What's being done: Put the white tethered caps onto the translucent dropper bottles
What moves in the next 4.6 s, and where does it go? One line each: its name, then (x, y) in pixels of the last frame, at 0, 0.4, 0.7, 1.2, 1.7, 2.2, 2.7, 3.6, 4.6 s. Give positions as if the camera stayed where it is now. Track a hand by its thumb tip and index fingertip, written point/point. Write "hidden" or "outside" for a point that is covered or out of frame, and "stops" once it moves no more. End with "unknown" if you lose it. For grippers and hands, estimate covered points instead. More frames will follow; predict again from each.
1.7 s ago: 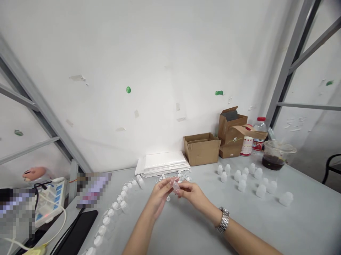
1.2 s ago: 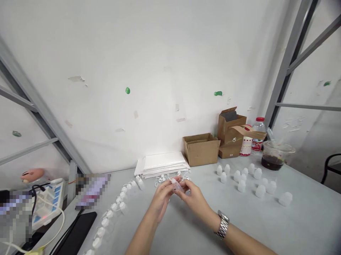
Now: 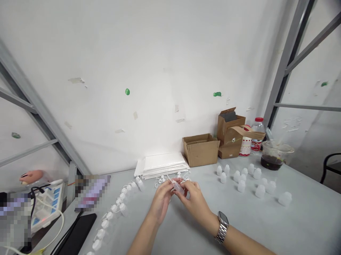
right hand: (177, 191)/(178, 191) (180, 190)/(178, 190) (180, 189)/(178, 193) (176, 189)/(178, 193) (175, 188)/(176, 196) (176, 190)/(177, 199) (176, 189)/(176, 198) (176, 190)/(178, 190) (175, 189)/(178, 193)

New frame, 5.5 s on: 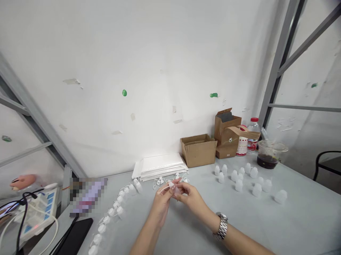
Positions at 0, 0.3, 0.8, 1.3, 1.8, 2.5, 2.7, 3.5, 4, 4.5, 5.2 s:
translucent dropper bottle: (174, 189) (174, 189) (177, 187) (176, 189) (177, 185) (177, 187) (177, 188) (176, 188) (182, 178) (178, 181) (171, 191)
white tethered cap: (171, 185) (172, 183) (172, 183) (171, 184) (174, 180) (172, 183) (172, 183) (172, 183) (159, 184) hidden hidden
white tethered cap: hidden hidden hidden hidden hidden hidden hidden hidden (167, 201) (165, 199) (167, 180)
left hand: (174, 184)/(177, 179) (174, 184)/(177, 175) (174, 184)/(176, 174) (172, 185)/(178, 179) (175, 189)/(181, 178) (172, 185)/(178, 180) (172, 185)/(178, 179) (171, 184)/(179, 179) (170, 188)/(162, 183) (167, 194)/(165, 201) (166, 179)/(171, 178)
right hand: (171, 195)/(172, 192) (174, 196)/(173, 195) (175, 191)/(178, 191) (174, 193)/(176, 194) (177, 191)/(178, 191) (181, 191)/(179, 190) (181, 191)/(179, 190) (175, 194)/(180, 193) (179, 182)/(183, 183) (175, 186)/(178, 187) (174, 194)/(170, 201)

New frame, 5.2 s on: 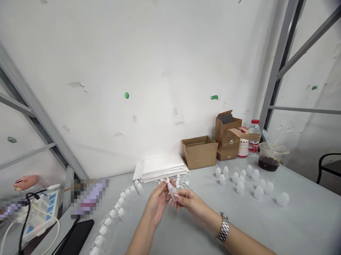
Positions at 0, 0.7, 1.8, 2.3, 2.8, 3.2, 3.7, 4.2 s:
translucent dropper bottle: (172, 193) (172, 194) (174, 190) (174, 189) (174, 190) (177, 193) (178, 181) (178, 185)
white tethered cap: (168, 182) (168, 185) (169, 184) (170, 184) (170, 185) (172, 186) (175, 178) (174, 180)
left hand: (167, 181)/(172, 180) (168, 180)/(171, 183) (170, 182)/(173, 181) (169, 182)/(172, 179) (169, 183)/(172, 179) (170, 184)/(174, 181) (175, 185)/(175, 183) (172, 185)/(175, 191)
right hand: (175, 195)/(171, 203) (173, 195)/(170, 201) (174, 193)/(174, 199) (178, 188)/(175, 199) (177, 189)/(176, 199) (179, 187)/(181, 202) (182, 182)/(182, 191) (183, 183)/(181, 188)

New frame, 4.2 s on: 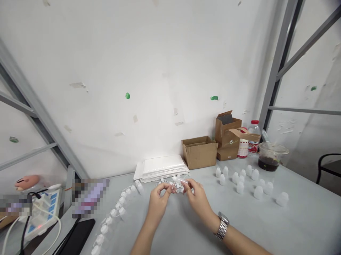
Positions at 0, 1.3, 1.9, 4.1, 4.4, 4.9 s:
translucent dropper bottle: (178, 184) (177, 188) (176, 189) hidden (133, 203) (133, 203)
white tethered cap: (174, 179) (169, 186) (168, 185) hidden (132, 199) (132, 199)
left hand: (173, 185)/(175, 191) (162, 179)/(162, 176) (163, 180)/(163, 177) (145, 189)/(142, 179) (164, 184)/(164, 179) (168, 191)/(170, 186)
right hand: (183, 182)/(182, 188) (178, 191)/(178, 191) (178, 192)/(178, 194) (152, 202)/(148, 201) (203, 203)/(197, 196) (239, 184)/(242, 183)

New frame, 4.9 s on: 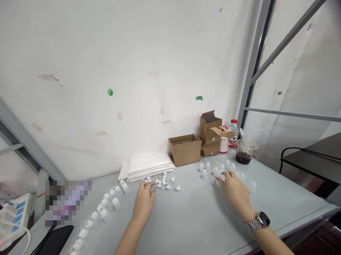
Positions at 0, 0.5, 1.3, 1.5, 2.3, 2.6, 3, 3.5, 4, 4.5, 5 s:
translucent dropper bottle: (222, 178) (206, 189) (164, 179) (163, 183) (163, 184) (161, 188) (163, 188) (160, 193) (161, 185) stops
left hand: (153, 188)/(156, 184) (159, 190)/(163, 188) (156, 180)/(155, 181) (158, 182)/(157, 177) (159, 181)/(160, 176) (159, 181)/(163, 179) (161, 183)/(163, 181) (157, 183)/(164, 184) (158, 181)/(162, 179) stops
right hand: (219, 177)/(221, 176) (207, 182)/(208, 184) (162, 182)/(162, 181) (163, 187)/(165, 189) (162, 188)/(163, 186) (161, 189)/(161, 195) (159, 191)/(162, 192) (161, 190)/(157, 198) (161, 186)/(159, 190) (162, 187)/(160, 196) (162, 187)/(159, 194)

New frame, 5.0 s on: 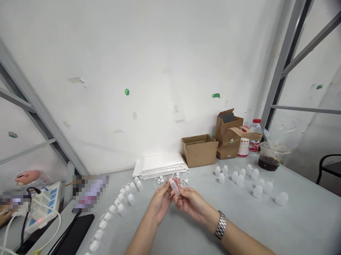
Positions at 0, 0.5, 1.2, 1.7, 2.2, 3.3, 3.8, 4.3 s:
translucent dropper bottle: (175, 188) (175, 189) (177, 181) (179, 179) (180, 182) (178, 188) (175, 186) (174, 188)
white tethered cap: (168, 192) (168, 192) (168, 192) (167, 189) (171, 183) stops
left hand: (171, 179)/(177, 179) (172, 182)/(176, 179) (169, 184)/(166, 180) (169, 189)/(169, 186) (170, 181)/(171, 181) (172, 182)/(173, 182) (169, 181)/(170, 181) (170, 181)/(171, 179)
right hand: (178, 188)/(174, 195) (177, 186)/(173, 193) (181, 181)/(176, 189) (183, 180)/(180, 187) (178, 184)/(180, 182) (178, 190)/(176, 187) (181, 189)/(174, 185) (175, 185)/(174, 196)

